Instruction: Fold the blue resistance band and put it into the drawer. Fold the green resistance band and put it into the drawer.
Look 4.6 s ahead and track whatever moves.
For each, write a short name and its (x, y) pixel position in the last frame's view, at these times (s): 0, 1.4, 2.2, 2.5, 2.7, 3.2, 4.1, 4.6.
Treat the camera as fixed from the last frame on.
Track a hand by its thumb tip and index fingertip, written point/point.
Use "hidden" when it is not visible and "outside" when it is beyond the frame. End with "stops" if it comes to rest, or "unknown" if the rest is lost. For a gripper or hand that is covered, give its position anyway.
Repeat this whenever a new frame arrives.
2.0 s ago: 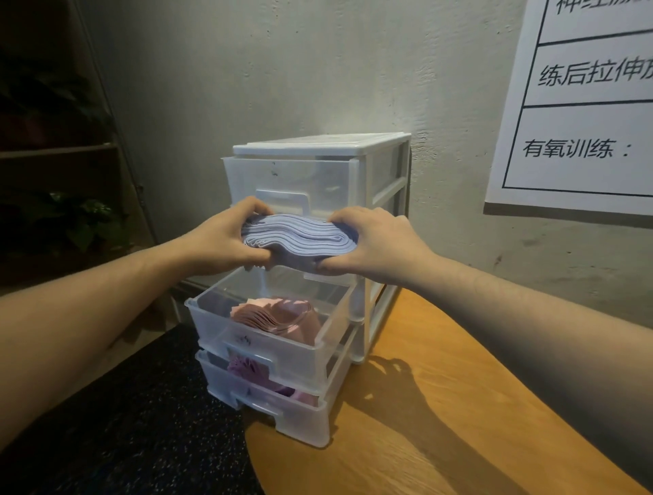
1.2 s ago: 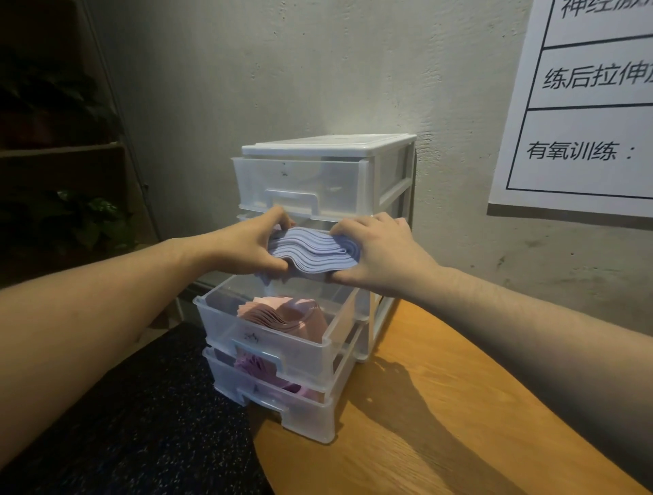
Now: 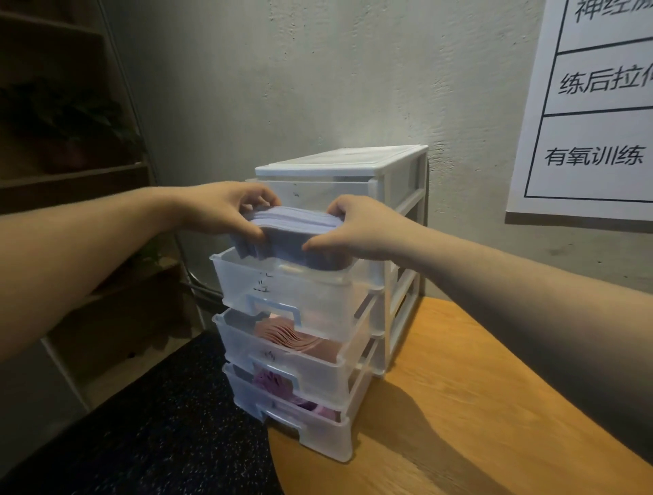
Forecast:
stack of blue resistance bands: (294, 235) (298, 276) (314, 292) (314, 292) hidden hidden hidden hidden
left hand: (273, 248)/(280, 214) (292, 260)/(294, 261) (469, 282)/(458, 280) outside outside outside outside outside
right hand: (302, 242)/(324, 224) (306, 259)/(304, 258) (482, 280)/(468, 277) outside outside outside outside outside

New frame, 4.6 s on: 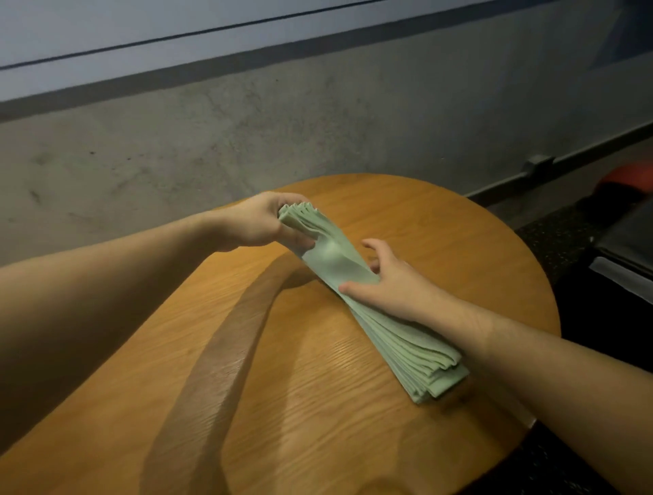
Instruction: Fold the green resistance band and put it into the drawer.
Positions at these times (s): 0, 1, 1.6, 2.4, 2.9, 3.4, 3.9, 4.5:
stack of green resistance bands: (367, 301) (81, 380) (100, 383) (92, 383) (119, 372) (60, 393) (26, 416) outside
left hand: (309, 245)/(319, 224) (37, 408)/(25, 364) (27, 431)/(22, 375) (7, 425)/(24, 381) (56, 392)/(64, 374) (43, 392)/(55, 375) (25, 400)/(52, 370) outside/(41, 372)
right hand: (336, 282)/(359, 239) (191, 349)/(180, 312) (229, 344)/(219, 290) (231, 326)/(233, 292) (220, 294)/(240, 250) (96, 312)/(94, 237) (1, 370)/outside outside

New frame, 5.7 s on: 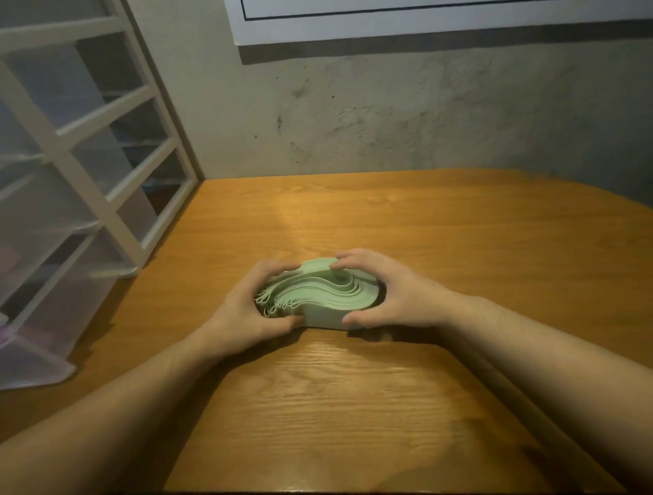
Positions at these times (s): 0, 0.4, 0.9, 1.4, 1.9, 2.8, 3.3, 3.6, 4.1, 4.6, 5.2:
stack of green resistance bands: (320, 293) (321, 295) (316, 295) (316, 296) (324, 288) outside hidden hidden hidden outside outside
left hand: (302, 321)/(300, 268) (298, 325)/(310, 282) (294, 325)/(303, 289) (291, 327)/(309, 270) (310, 320)/(310, 280) outside/(16, 146) outside unknown
right hand: (342, 321)/(326, 264) (345, 325)/(343, 294) (336, 312)/(334, 271) (334, 315)/(313, 268) (330, 313)/(334, 261) (41, 167)/(102, 152) outside outside outside outside outside

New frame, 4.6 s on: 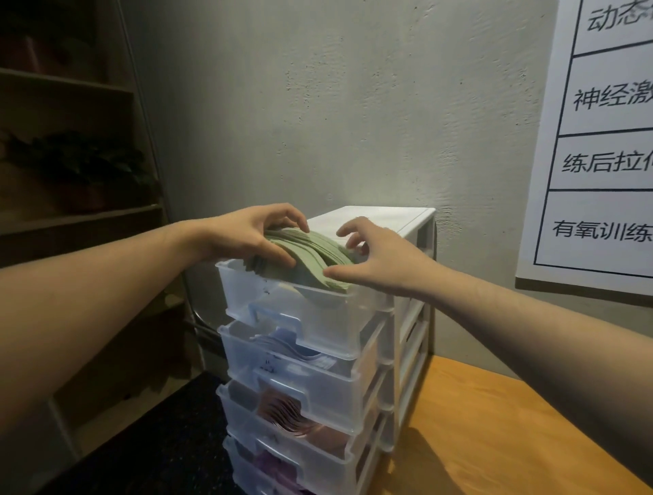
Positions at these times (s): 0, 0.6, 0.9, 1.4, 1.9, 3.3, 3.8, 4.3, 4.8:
stack of green resistance bands: (301, 259) (309, 283) (308, 286) (300, 291) (300, 291) hidden hidden hidden hidden
translucent plastic drawer: (296, 301) (296, 301) (296, 301) (296, 301) (305, 295) (329, 273) stops
translucent plastic drawer: (293, 367) (293, 367) (293, 367) (293, 367) (293, 367) (293, 368) (313, 350) (332, 328) (332, 325)
left hand: (296, 263)/(307, 232) (289, 294)/(316, 261) (291, 296)/(318, 272) (284, 260)/(286, 258) (261, 278)/(226, 249) (257, 364)/(229, 308) (278, 329)/(265, 317) (300, 312)/(286, 300) (292, 327)/(278, 307)
right hand: (322, 272)/(334, 237) (320, 269)/(321, 262) (322, 259)/(327, 260) (326, 276)/(330, 281) (350, 299)/(395, 232) (342, 382)/(380, 306) (358, 367)/(399, 305) (375, 334)/(402, 295) (372, 347)/(401, 309)

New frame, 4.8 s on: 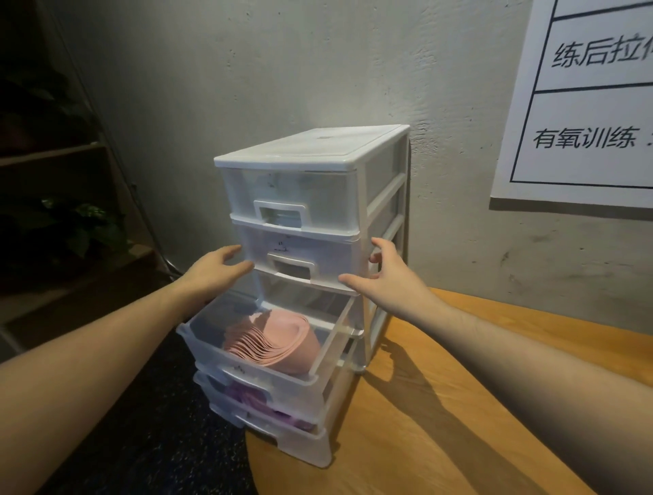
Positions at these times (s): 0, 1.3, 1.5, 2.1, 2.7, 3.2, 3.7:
translucent plastic drawer: (263, 359) (295, 316) (303, 307) (305, 301) stops
translucent plastic drawer: (265, 418) (265, 418) (265, 418) (265, 418) (270, 406) (303, 357) (314, 345)
left hand: (254, 262)/(239, 243) (260, 299)/(248, 286) (272, 292)/(260, 280) (239, 345)/(224, 318) (231, 409)/(223, 369) (265, 350)/(270, 338) (292, 340)/(286, 320)
right hand: (337, 274)/(370, 234) (335, 311)/(379, 270) (343, 297)/(373, 268) (321, 347)/(341, 354) (291, 424)/(334, 414) (335, 360)/(379, 319) (350, 338)/(372, 315)

